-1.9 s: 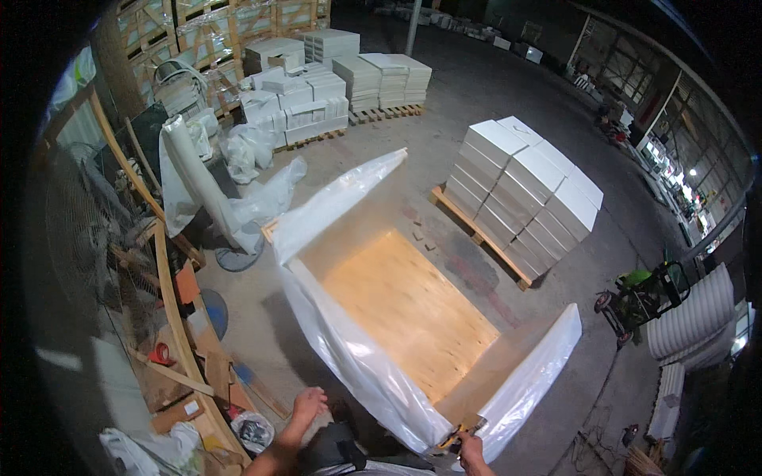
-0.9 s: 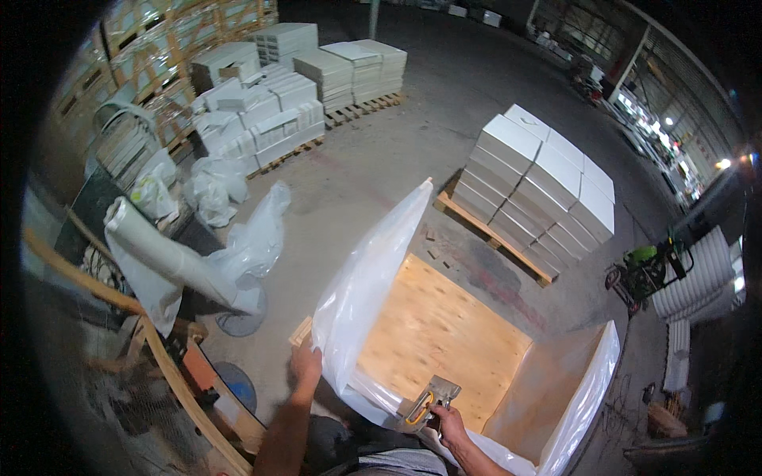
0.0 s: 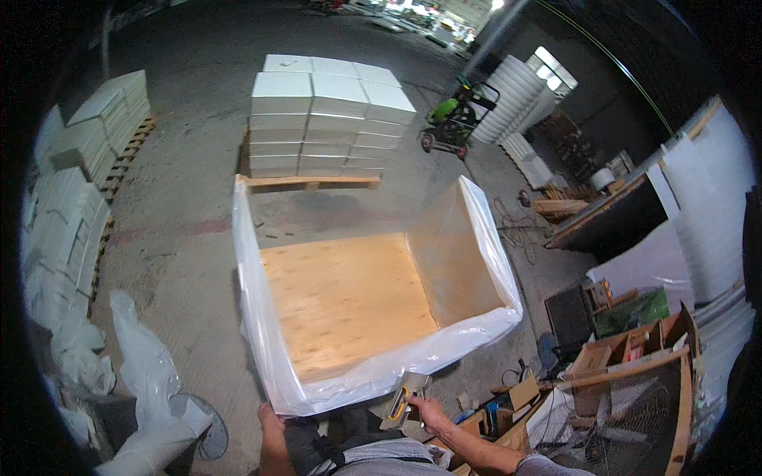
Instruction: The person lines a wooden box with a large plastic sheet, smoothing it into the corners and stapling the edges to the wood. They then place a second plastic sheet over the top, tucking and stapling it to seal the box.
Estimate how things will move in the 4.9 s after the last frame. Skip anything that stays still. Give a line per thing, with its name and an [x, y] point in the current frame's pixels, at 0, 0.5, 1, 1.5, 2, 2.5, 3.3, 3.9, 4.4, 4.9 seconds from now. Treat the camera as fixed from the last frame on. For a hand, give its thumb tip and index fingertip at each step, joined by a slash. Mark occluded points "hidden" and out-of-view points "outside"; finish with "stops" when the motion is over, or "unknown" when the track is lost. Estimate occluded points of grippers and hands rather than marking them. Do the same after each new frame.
metal staple gun with yellow handle: [404, 400] [405, 401] [388, 360] [299, 320] [217, 277] [217, 305] [222, 359] [419, 391] [444, 422] [436, 408]
large translucent plastic liner: [393, 367] [386, 370] [396, 379] [392, 389] [426, 385] [424, 378] [426, 359] [426, 359] [449, 352] [427, 350]
left hand: [268, 399]/[272, 398] [263, 402]/[270, 402] [246, 349]/[254, 358] [252, 320]/[258, 321] [287, 326]/[289, 331] [282, 322]/[284, 328] [219, 377]/[225, 380] [370, 356]/[360, 350] [420, 389]/[430, 374] [411, 382]/[415, 373]
right hand: [409, 398]/[404, 401] [409, 402]/[406, 407] [391, 365]/[389, 368] [301, 319]/[306, 322] [210, 278]/[225, 273] [258, 301]/[263, 298] [222, 370]/[234, 370] [418, 396]/[413, 392] [444, 425]/[439, 421] [438, 409]/[431, 407]

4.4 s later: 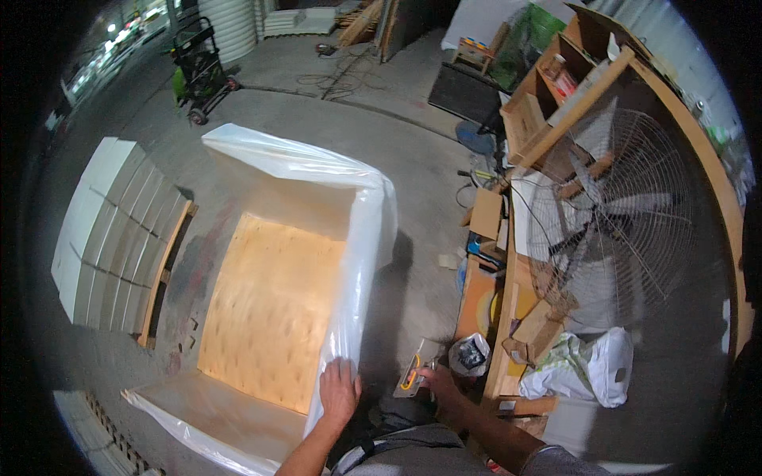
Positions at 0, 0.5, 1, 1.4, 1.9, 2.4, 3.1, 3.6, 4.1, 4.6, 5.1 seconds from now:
metal staple gun with yellow handle: [417, 370] [396, 365] [341, 369] [349, 364] [436, 280] [430, 220] [417, 155] [405, 135] [374, 127] [361, 129] [346, 139]
large translucent plastic liner: [351, 303] [347, 302] [337, 295] [338, 294] [363, 240] [355, 217] [352, 187] [340, 205] [316, 193] [308, 202] [321, 241]
left hand: [355, 379]/[346, 361] [359, 354]/[354, 341] [359, 382]/[356, 367] [365, 384]/[360, 372] [354, 275]/[354, 281] [319, 174]/[294, 174] [309, 160]/[298, 159] [304, 168]/[302, 173] [260, 164]/[254, 163] [255, 164]/[252, 169] [275, 183]/[269, 185]
right hand: [419, 375]/[412, 373] [398, 367]/[392, 367] [349, 352]/[340, 362] [355, 347]/[350, 358] [445, 271]/[436, 275] [437, 212]/[431, 220] [420, 149]/[416, 155] [407, 128]/[405, 135] [376, 118]/[375, 128] [361, 124]/[358, 132] [346, 136]/[346, 143]

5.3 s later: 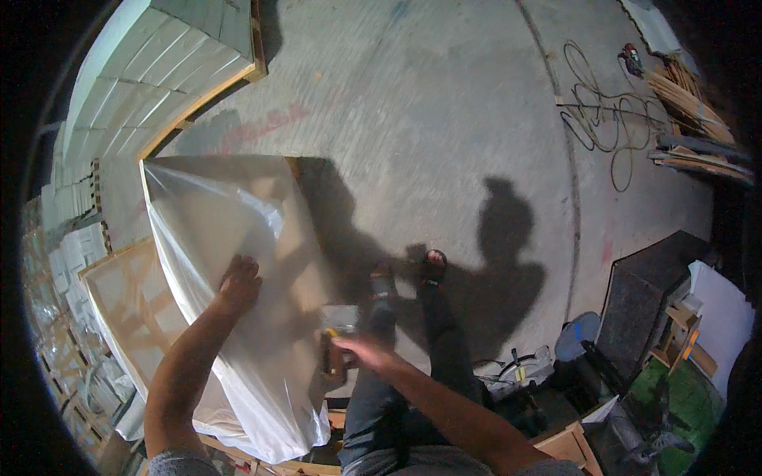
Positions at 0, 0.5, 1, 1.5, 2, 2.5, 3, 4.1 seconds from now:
metal staple gun with yellow handle: [337, 343] [273, 329] [382, 304] [431, 275] [496, 234] [476, 144] outside [120, 86]
large translucent plastic liner: [250, 375] [243, 381] [213, 393] stops
left hand: [258, 288]/[256, 281] [259, 276]/[260, 275] [231, 279]/[222, 257] [253, 325]/[217, 325] [265, 318]/[225, 321] [225, 291]/[195, 304] [194, 225]/[212, 235] [195, 222]/[206, 226]
right hand: [338, 336]/[330, 342] [269, 308]/[266, 324] [384, 294]/[376, 296] [530, 291]/[532, 289] [467, 225]/[476, 220] [424, 132]/[442, 133] outside [115, 89]/[127, 80]

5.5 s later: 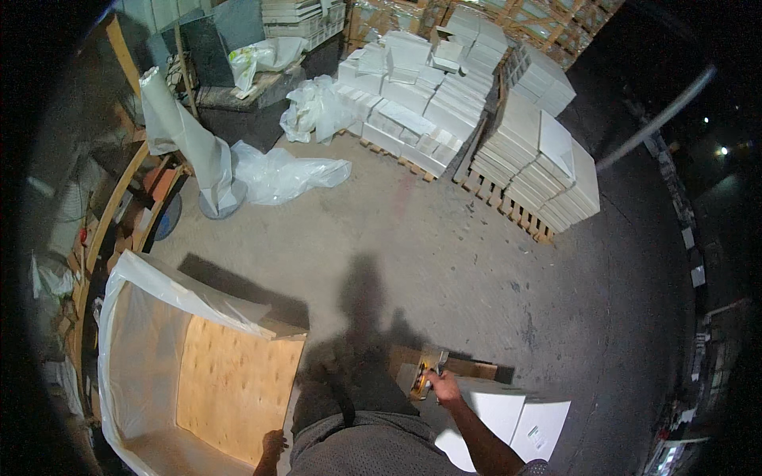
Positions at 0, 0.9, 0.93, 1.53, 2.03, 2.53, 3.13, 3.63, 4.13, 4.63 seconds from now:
metal staple gun with yellow handle: [427, 372] [427, 291] [426, 288] [392, 185] [367, 186] [337, 182] [341, 170] [344, 134] [355, 107] [337, 109]
smaller translucent plastic sheet: [283, 174] [283, 174] [283, 174] [283, 174] [283, 174] [283, 174] [284, 153] [300, 114] [316, 107] [343, 168]
left hand: [281, 431]/[285, 436] [300, 379]/[302, 387] [300, 375]/[302, 383] [311, 308]/[312, 315] [289, 243]/[287, 246] [285, 200]/[280, 199] [321, 180]/[323, 178] [345, 137]/[333, 138] [348, 146]/[332, 143] [408, 181]/[396, 187]
right hand: [425, 379]/[429, 385] [426, 286]/[427, 296] [426, 283]/[427, 292] [391, 184]/[394, 192] [369, 186]/[370, 190] [339, 177]/[336, 183] [342, 161]/[341, 172] [341, 135]/[346, 141] [369, 105]/[357, 114] [357, 115]/[354, 123]

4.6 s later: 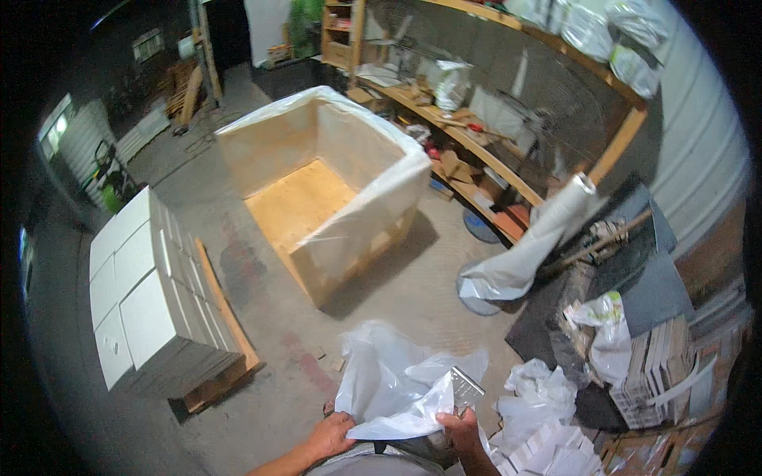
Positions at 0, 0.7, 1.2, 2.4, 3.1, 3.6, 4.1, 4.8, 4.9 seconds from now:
metal staple gun with yellow handle: [463, 395] [298, 274] [273, 145] [352, 52] [268, 147] [280, 174] [279, 250] [280, 245] [282, 254]
smaller translucent plastic sheet: [399, 383] [270, 324] [228, 224] [267, 115] [288, 169] [290, 187] [293, 184] [288, 209] [288, 213]
left hand: [354, 440]/[355, 426] [247, 393]/[247, 383] [179, 264]/[180, 266] [231, 90]/[228, 93] [252, 157]/[263, 147] [267, 165]/[267, 164] [290, 130]/[288, 128] [260, 215]/[262, 216] [258, 217]/[260, 218]
right hand: [443, 414]/[439, 410] [254, 300]/[267, 265] [257, 140]/[262, 138] [337, 53]/[342, 57] [263, 138]/[269, 141] [276, 165]/[278, 172] [280, 240]/[276, 247] [274, 233]/[276, 245] [274, 242]/[276, 255]

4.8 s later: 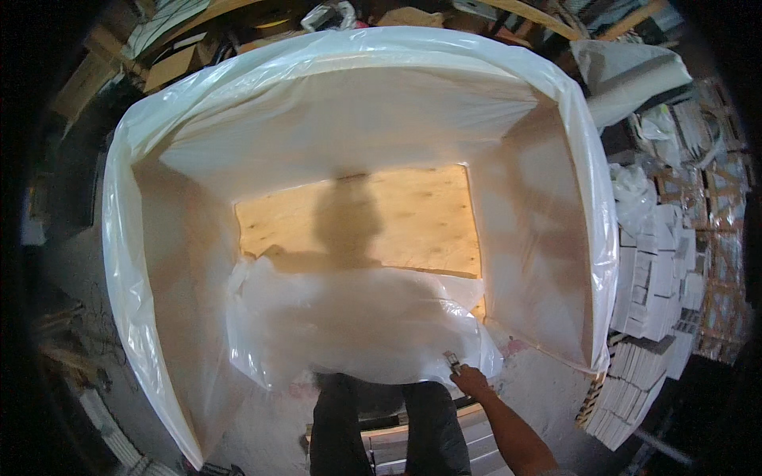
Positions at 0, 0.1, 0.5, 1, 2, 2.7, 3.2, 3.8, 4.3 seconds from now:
metal staple gun with yellow handle: [455, 365] [462, 362] [471, 345] [451, 313] [423, 289] [421, 297] stops
smaller translucent plastic sheet: [363, 324] [363, 322] [367, 320] [377, 301] [368, 260] [352, 258] [353, 250] [350, 248] [368, 241]
left hand: [375, 382]/[368, 376] [377, 386]/[369, 380] [352, 309]/[339, 289] [347, 224]/[344, 220] [379, 236]/[377, 217] [257, 247]/[244, 236] [256, 222]/[240, 215] [290, 230]/[276, 220] [257, 230]/[250, 227]
right hand: [449, 376]/[459, 373] [457, 377]/[469, 374] [467, 351]/[475, 352] [449, 317]/[455, 317] [422, 301]/[434, 295] [463, 221]/[468, 220] [500, 184]/[512, 179] [392, 225]/[393, 212] [393, 215]/[401, 205]

